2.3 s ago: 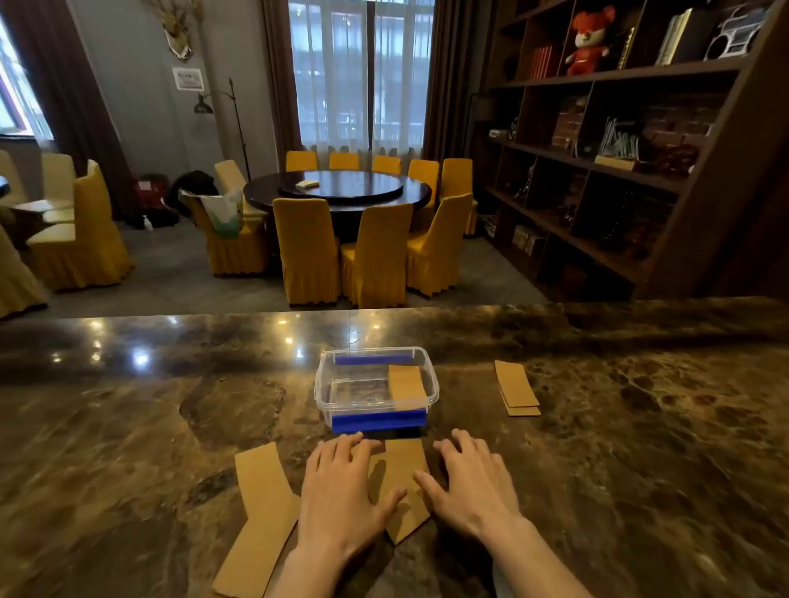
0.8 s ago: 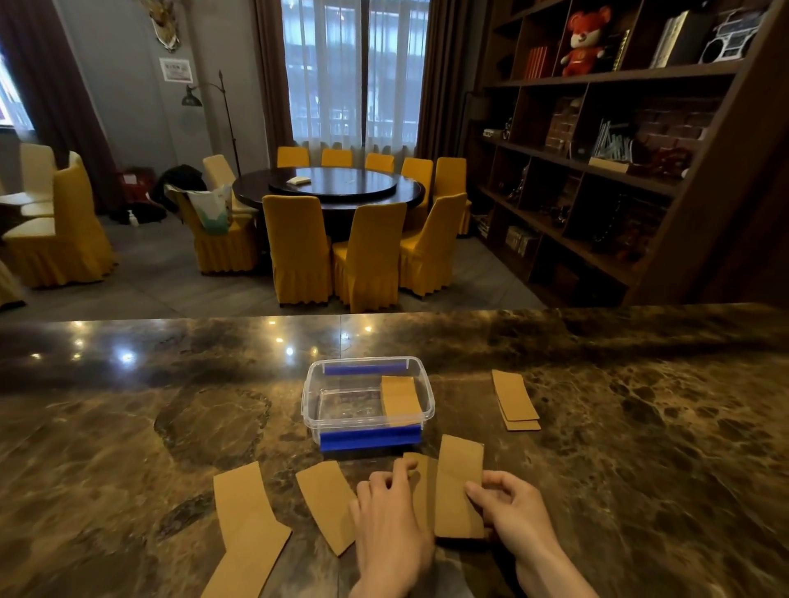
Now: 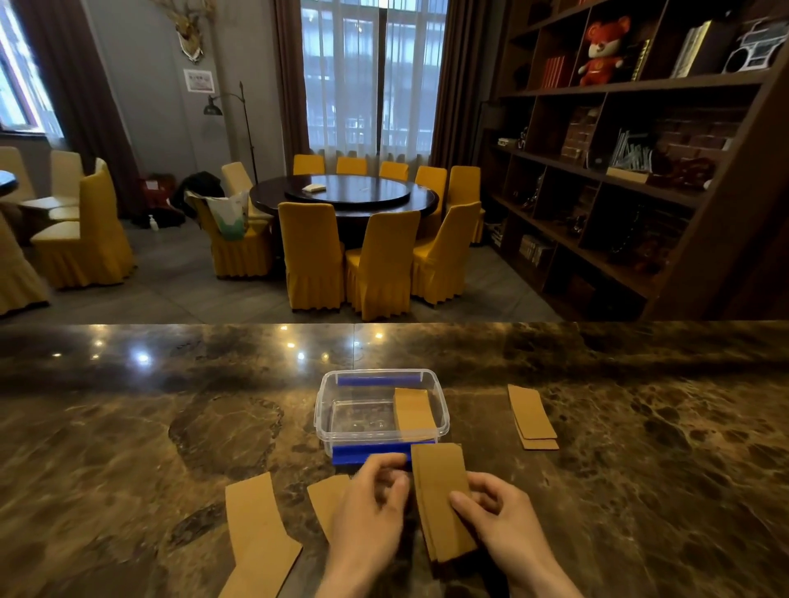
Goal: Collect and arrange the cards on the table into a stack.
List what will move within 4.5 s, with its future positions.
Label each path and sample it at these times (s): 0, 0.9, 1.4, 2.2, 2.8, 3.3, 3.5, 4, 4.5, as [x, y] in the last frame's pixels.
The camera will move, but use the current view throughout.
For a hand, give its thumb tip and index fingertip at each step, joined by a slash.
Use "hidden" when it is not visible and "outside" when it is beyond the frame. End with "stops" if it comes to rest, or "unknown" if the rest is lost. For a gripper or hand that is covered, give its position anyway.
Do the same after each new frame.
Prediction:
brown cardboard card stack: [443, 501] [390, 500] [342, 523] [325, 531] [345, 515] [346, 512] [340, 497] [428, 456] [542, 398]
brown cardboard card: [263, 570] [263, 570] [263, 570] [250, 543] hidden hidden hidden hidden hidden
brown cardboard card: [253, 508] [253, 508] [253, 508] [253, 508] [253, 508] [267, 526] [289, 488] hidden hidden
left hand: [404, 475]/[406, 458] [357, 470]/[358, 442] [269, 539]/[285, 481] [264, 515]/[256, 490] [265, 488]/[247, 439] [261, 497]/[253, 452] [288, 474]/[280, 434] [428, 474]/[400, 425] [543, 413]/[508, 384]
right hand: [451, 495]/[451, 479] [402, 490]/[399, 476] [353, 513]/[352, 501] [334, 521]/[338, 501] [356, 510]/[360, 492] [355, 508]/[361, 488] [357, 495]/[361, 477] [440, 464]/[447, 450] [555, 412]/[570, 392]

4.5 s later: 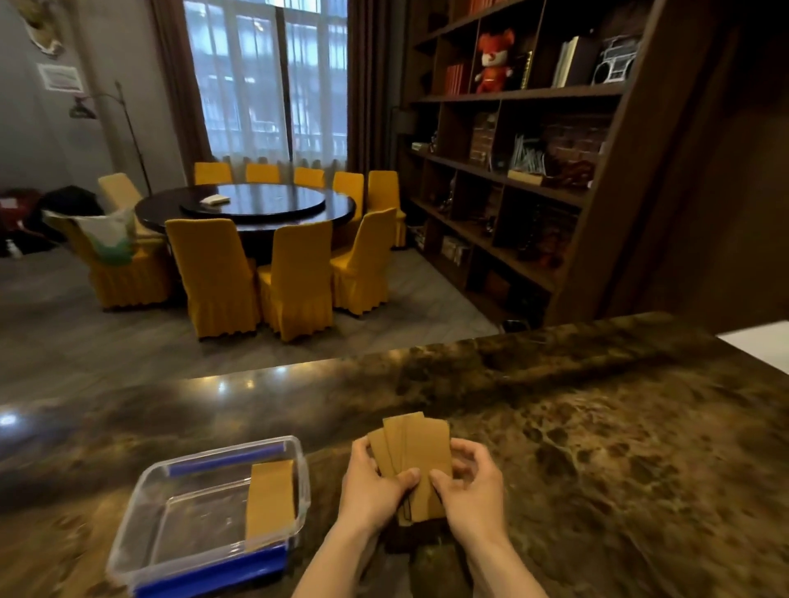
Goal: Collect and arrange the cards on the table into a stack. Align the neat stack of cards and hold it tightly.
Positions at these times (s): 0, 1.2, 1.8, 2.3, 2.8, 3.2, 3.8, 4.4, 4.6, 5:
brown cardboard card stack: [415, 461] [450, 453] [458, 444] [455, 441] [456, 446] [458, 449] [468, 457] [470, 457] [468, 453] [464, 463]
left hand: [419, 476]/[383, 443] [449, 460]/[434, 426] [432, 407]/[413, 397] [425, 432]/[450, 419] [425, 432]/[448, 430] [470, 476]/[449, 436] [456, 470]/[465, 433] [421, 429]/[435, 425] [415, 430]/[431, 421] [412, 442]/[423, 433]
right hand: [432, 474]/[445, 448] [471, 412]/[456, 426] [461, 410]/[446, 416] [474, 402]/[443, 427] [472, 417]/[448, 430] [476, 417]/[450, 437] [482, 425]/[478, 438] [489, 419]/[480, 440] [485, 414]/[478, 437] [480, 416]/[484, 446]

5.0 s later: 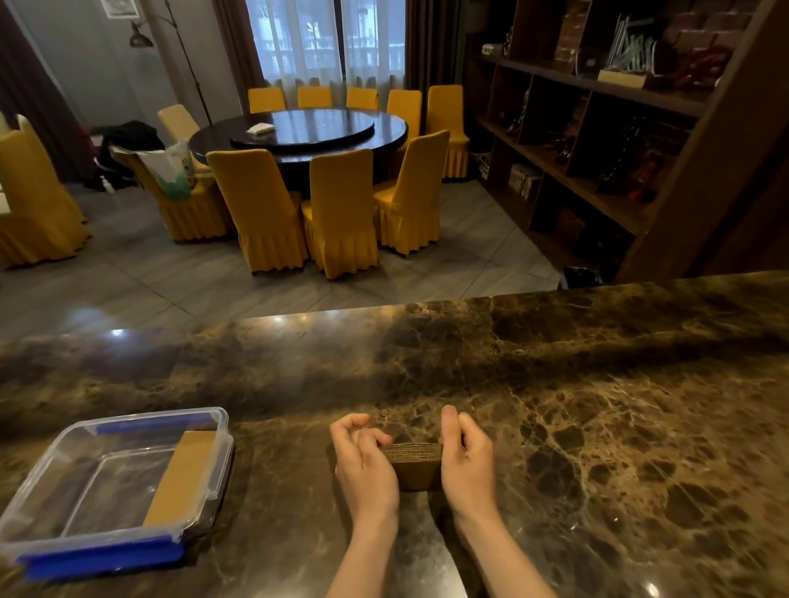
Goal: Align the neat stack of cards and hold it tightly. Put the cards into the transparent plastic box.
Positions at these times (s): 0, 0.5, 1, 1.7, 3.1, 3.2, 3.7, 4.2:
brown cardboard card stack: [415, 466] [413, 475] [405, 482] [420, 472] [83, 389] [70, 403] [75, 458] [96, 458]
left hand: [358, 430]/[371, 422] [351, 438]/[369, 432] [348, 428]/[359, 421] [409, 480]/[418, 448] [95, 376]/[85, 355] [80, 390]/[69, 370] [88, 441]/[70, 426] [104, 461]/[89, 427]
right hand: [448, 409]/[447, 449] [457, 418]/[437, 432] [456, 421]/[437, 431] [453, 412]/[436, 447] [134, 386]/[157, 358] [120, 396]/[141, 370] [117, 449]/[139, 424] [130, 461]/[143, 445]

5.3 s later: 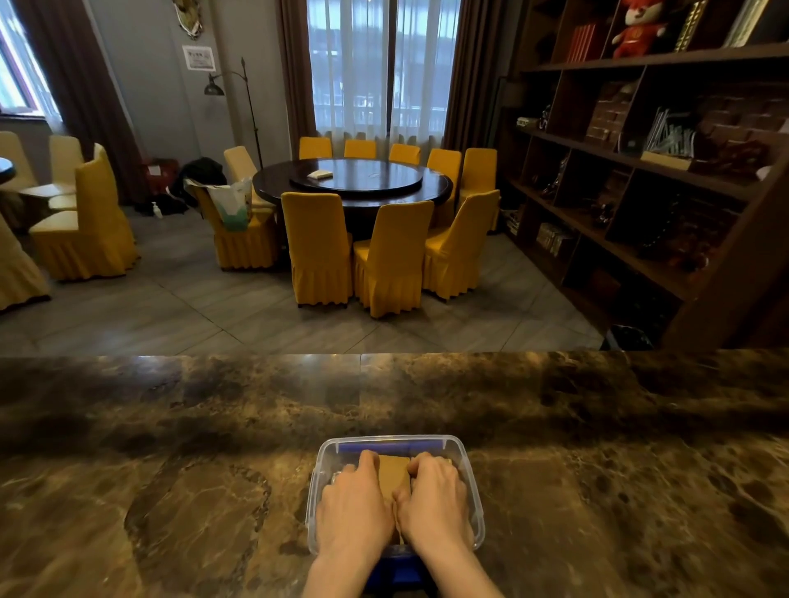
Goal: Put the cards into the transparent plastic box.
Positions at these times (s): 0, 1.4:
brown cardboard card stack: [393, 483] [405, 506]
left hand: [391, 482]/[375, 445] [405, 451]/[374, 401]
right hand: [401, 476]/[408, 456] [444, 454]/[446, 427]

